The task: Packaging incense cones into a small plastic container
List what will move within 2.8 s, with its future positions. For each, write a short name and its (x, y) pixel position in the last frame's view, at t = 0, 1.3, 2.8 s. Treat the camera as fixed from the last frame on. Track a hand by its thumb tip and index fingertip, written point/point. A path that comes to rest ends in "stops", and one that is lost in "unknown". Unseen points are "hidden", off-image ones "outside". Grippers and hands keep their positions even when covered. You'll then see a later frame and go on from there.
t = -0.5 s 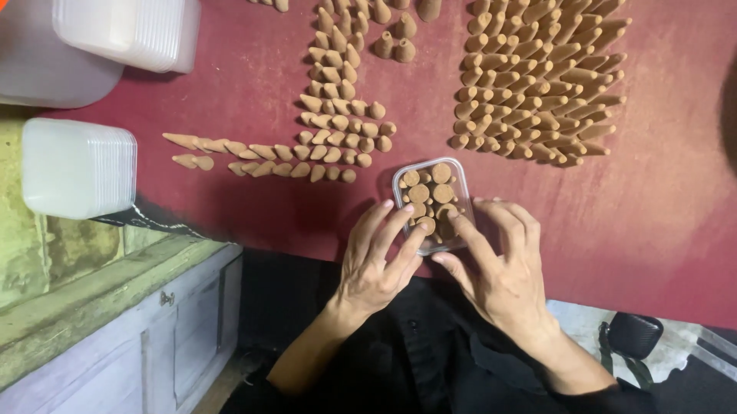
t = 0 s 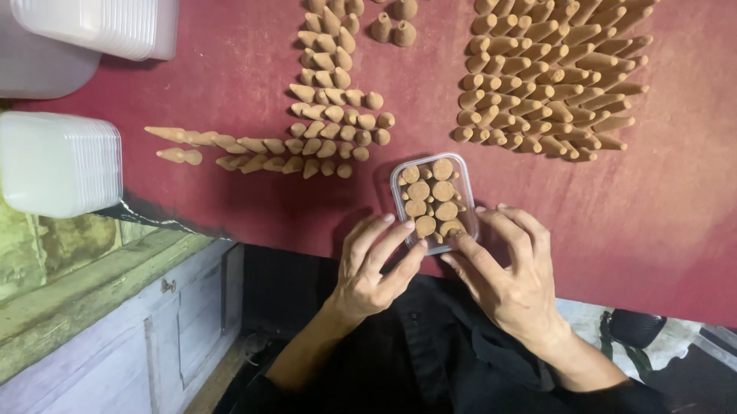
left hand: (423, 242)/(426, 241) (440, 244)/(411, 192) (406, 228)/(398, 185)
right hand: (446, 252)/(460, 233) (437, 241)/(451, 204) (419, 223)/(432, 203)

